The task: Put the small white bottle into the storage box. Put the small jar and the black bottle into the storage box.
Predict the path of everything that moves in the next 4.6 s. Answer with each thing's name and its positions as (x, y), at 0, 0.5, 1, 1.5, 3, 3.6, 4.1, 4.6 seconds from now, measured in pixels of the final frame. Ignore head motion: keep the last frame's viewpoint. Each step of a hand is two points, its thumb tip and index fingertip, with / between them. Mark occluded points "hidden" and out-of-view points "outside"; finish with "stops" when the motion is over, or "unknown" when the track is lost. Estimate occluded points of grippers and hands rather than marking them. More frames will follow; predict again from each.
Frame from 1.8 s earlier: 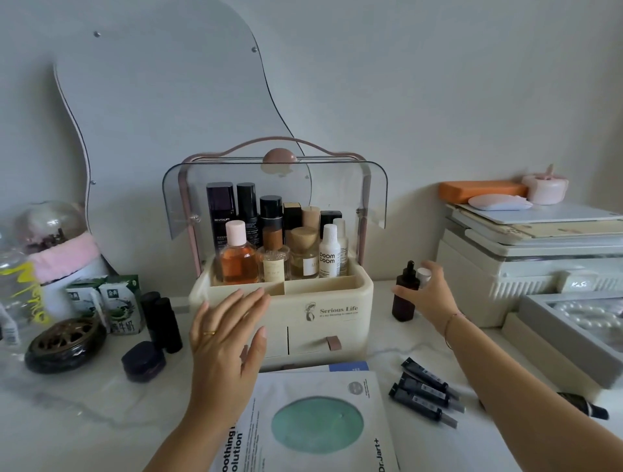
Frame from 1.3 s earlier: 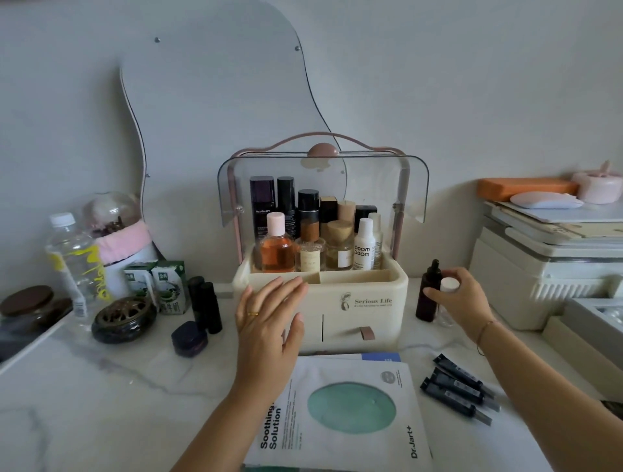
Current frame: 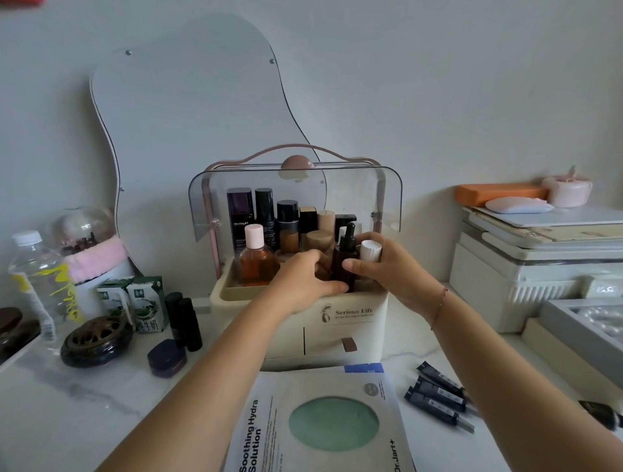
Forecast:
dark dropper bottle: (345, 258) (334, 262) stops
small dark blue jar: (166, 358) (166, 358) (166, 358) (164, 356) (284, 286) stops
pair of slim black bottles: (183, 322) (183, 322) (183, 322) (183, 322) (183, 322) (183, 322) (182, 319) (183, 305)
left hand: (349, 285)/(336, 265) (344, 279)/(335, 254) (236, 304)/(221, 283) (182, 364)/(168, 347) (288, 293)/(289, 272) (179, 321)/(160, 304) (202, 319)/(182, 305) (211, 297)/(210, 271)
right hand: (343, 265)/(347, 245) (354, 283)/(355, 263) (325, 304)/(326, 296) (262, 412)/(257, 398) (356, 291)/(367, 267) (357, 294)/(365, 273) stops

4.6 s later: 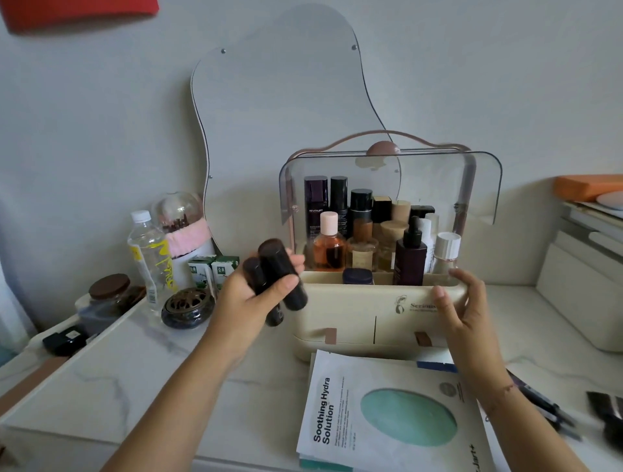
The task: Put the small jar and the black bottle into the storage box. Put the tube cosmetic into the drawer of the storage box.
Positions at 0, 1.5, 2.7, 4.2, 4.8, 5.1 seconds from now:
pair of slim black bottles: (274, 280) (318, 260) stops
bunch of small dark tubes: (543, 405) (543, 405) (543, 405) (504, 402) (524, 389) (371, 313)
small cream drawer with pink tab: (334, 329) (334, 329) (330, 333) (338, 381) (338, 381) (335, 375)
left hand: (295, 276)/(295, 253) (299, 277)/(271, 244) (326, 340)/(329, 347) outside/(388, 461) (360, 435)/(310, 387) (346, 414)/(296, 361)
right hand: (435, 289)/(445, 269) (435, 289)/(446, 267) (398, 372)/(412, 337) (486, 399)/(496, 377) (500, 374)/(510, 377) (341, 300)/(338, 296)

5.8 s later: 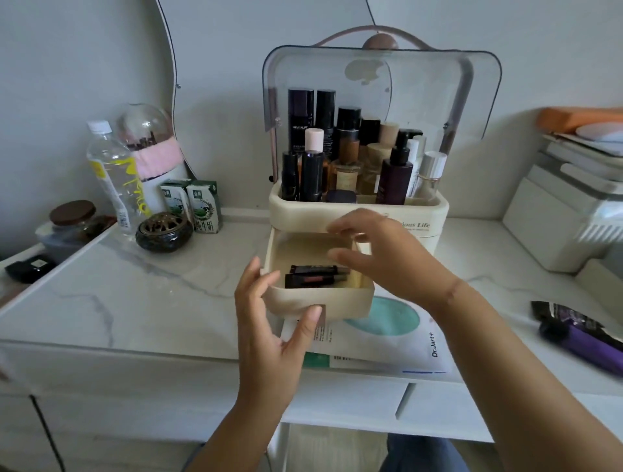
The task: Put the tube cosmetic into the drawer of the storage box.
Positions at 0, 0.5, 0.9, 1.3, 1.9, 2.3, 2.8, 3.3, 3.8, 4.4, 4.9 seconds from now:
small cream drawer with pink tab: (317, 289) (313, 260) (317, 247) stops
small cream drawer with pink tab: (425, 244) (425, 244) (425, 244) (403, 251) (437, 276) (444, 281) (457, 283) (442, 278) (435, 282) (433, 283) (426, 282)
purple tube with black cap: (585, 347) (585, 347) (585, 347) (585, 347) (585, 347) (585, 347) (579, 341) (454, 231) (392, 267) stops
black patterned tube: (578, 322) (578, 322) (578, 322) (578, 322) (578, 322) (578, 322) (578, 322) (578, 322) (578, 322) (574, 317) (591, 213)
left hand: (314, 306)/(281, 269) (287, 266)/(271, 242) (298, 250)/(268, 224) (386, 363)/(361, 278) (363, 300)/(331, 256) (368, 301)/(342, 245) (399, 300)/(373, 246) (384, 293)/(375, 262) (380, 295)/(374, 264) (386, 291)/(373, 249) (387, 295)/(374, 250)
right hand: (327, 252)/(325, 228) (352, 263)/(369, 267) (396, 254)/(408, 259) (393, 252)/(397, 249) (410, 301)/(414, 304) (410, 312)/(418, 306) (555, 348)/(565, 326) (448, 249)/(439, 212) (422, 246)/(407, 241) (558, 329)/(554, 302) (556, 219)/(565, 205)

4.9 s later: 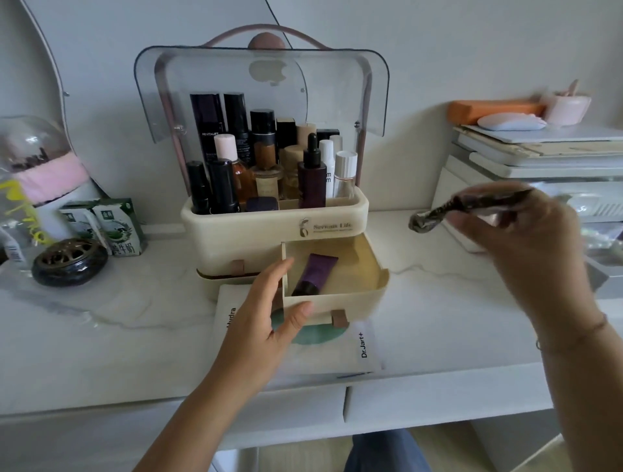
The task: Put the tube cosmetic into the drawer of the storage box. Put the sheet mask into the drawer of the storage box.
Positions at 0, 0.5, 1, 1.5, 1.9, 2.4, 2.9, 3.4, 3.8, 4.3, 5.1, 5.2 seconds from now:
small cream drawer with pink tab: (334, 289) (331, 292) (334, 280) (323, 254) stops
black patterned tube: (469, 205) (350, 258) (346, 260) hidden hidden hidden hidden hidden hidden hidden hidden hidden
wide cream drawer with pink tab: hidden hidden hidden hidden (284, 279) (284, 279) (284, 279) (284, 279) (281, 281) (280, 298) (276, 322) (276, 322)
white sheet mask packs with green oval: (304, 338) (304, 338) (304, 338) (304, 338) (304, 338) (256, 336) (107, 341) (83, 347) (63, 377) (61, 369) (73, 368) (88, 362)
blue and white sheet mask packs: hidden hidden hidden (337, 280) (337, 280) (300, 286) (159, 289) (67, 311) stops
left hand: (309, 304)/(295, 258) (306, 300)/(294, 255) (302, 297)/(286, 261) (256, 264)/(243, 272) (210, 308)/(198, 294) (190, 321)/(193, 313) (69, 347)/(63, 318) (144, 314)/(109, 271) (192, 311)/(158, 288) (189, 386)/(171, 289) (93, 306)/(96, 279) (72, 320)/(48, 290)
right hand: (448, 211)/(454, 197) (338, 280)/(335, 251) (358, 300)/(369, 245) (334, 249)/(356, 226) (365, 292)/(369, 278) (330, 342)/(307, 300) (197, 342)/(177, 296) (275, 301)/(269, 302) (276, 284)/(269, 295) (281, 310)/(265, 323) (104, 342)/(116, 302) (109, 344)/(127, 300)

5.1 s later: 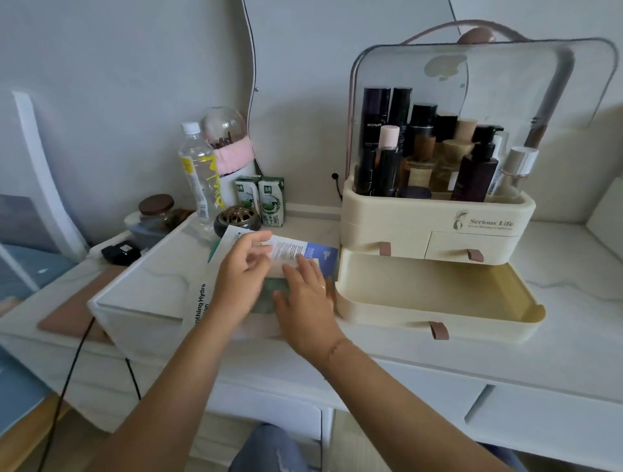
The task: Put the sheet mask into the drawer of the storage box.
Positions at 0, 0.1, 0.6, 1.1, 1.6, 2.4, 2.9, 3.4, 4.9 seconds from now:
white sheet mask packs with green oval: (255, 302) (257, 301) (256, 293) (249, 278) (253, 285) (260, 282) (291, 237) (420, 283) (417, 274)
blue and white sheet mask packs: (282, 254) (282, 254) (282, 254) (236, 225) (241, 243) (260, 279) stops
left hand: (268, 257)/(274, 237) (250, 266)/(236, 240) (225, 278)/(200, 250) (215, 265)/(202, 246) (219, 271)/(208, 245) (227, 280)/(215, 258) (237, 227)/(228, 208) (363, 280)/(372, 278) (345, 274)/(341, 258)
right hand: (279, 287)/(284, 258) (276, 290)/(287, 258) (276, 281)/(313, 237) (283, 257)/(303, 222) (287, 268)/(296, 250) (290, 291)/(295, 261) (345, 251)/(350, 238) (495, 299)/(470, 289) (449, 296)/(446, 279)

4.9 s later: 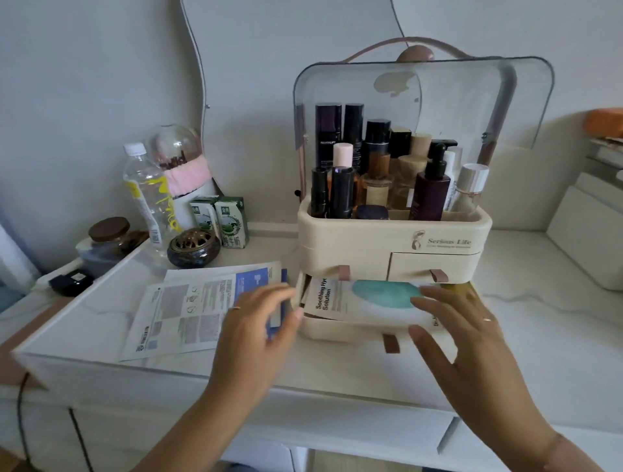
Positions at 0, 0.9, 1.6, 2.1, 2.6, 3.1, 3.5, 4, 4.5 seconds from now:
blue and white sheet mask packs: (201, 311) (189, 320) (185, 297) (223, 280) (391, 303) (398, 314) (398, 321) (391, 307) (392, 308)
left hand: (299, 306)/(296, 287) (152, 311)/(127, 297) (152, 299)/(138, 270) (170, 272)/(169, 252) (329, 289)/(329, 287) (335, 286)/(344, 287) (343, 301)/(338, 306) (364, 325)/(349, 291) (363, 338)/(338, 283)
right hand: (406, 327)/(405, 306) (229, 305)/(256, 262) (244, 283)/(239, 261) (291, 277)/(290, 281) (464, 290)/(469, 316) (461, 300)/(453, 298) (453, 305)/(446, 307) (432, 324)/(426, 304) (424, 349)/(431, 296)

